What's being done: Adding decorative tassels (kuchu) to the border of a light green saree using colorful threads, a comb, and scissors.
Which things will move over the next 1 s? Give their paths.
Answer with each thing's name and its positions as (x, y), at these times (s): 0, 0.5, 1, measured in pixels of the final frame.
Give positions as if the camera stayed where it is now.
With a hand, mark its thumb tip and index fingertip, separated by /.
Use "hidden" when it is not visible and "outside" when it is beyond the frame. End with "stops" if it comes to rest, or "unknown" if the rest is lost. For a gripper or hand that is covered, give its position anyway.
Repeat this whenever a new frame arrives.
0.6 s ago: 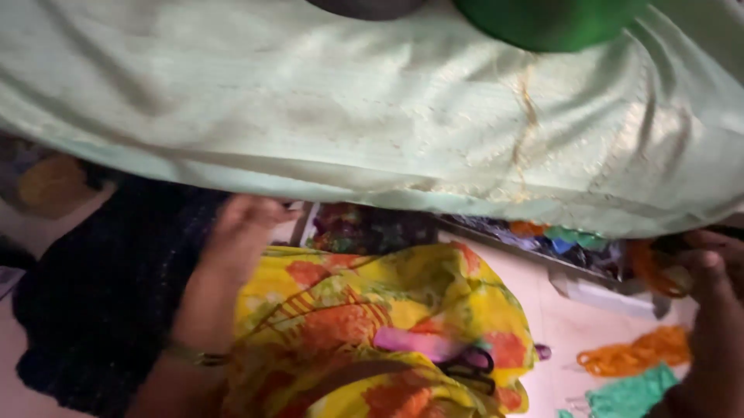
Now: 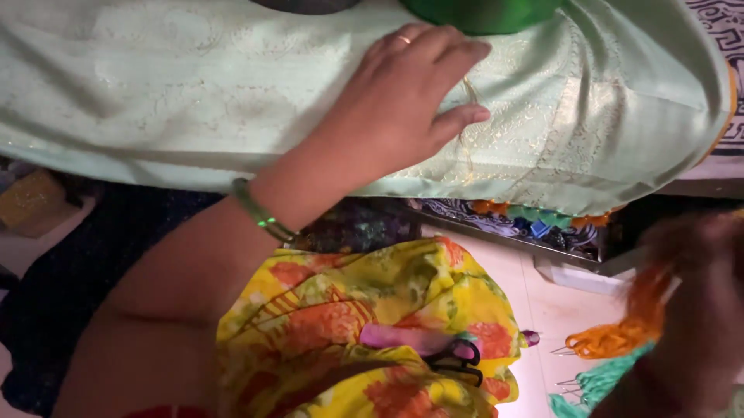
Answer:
orange thread bundle: (651, 293) (706, 273) outside
left hand: (480, 111)/(481, 46) (571, 95)/(551, 45) (497, 177)/(507, 150)

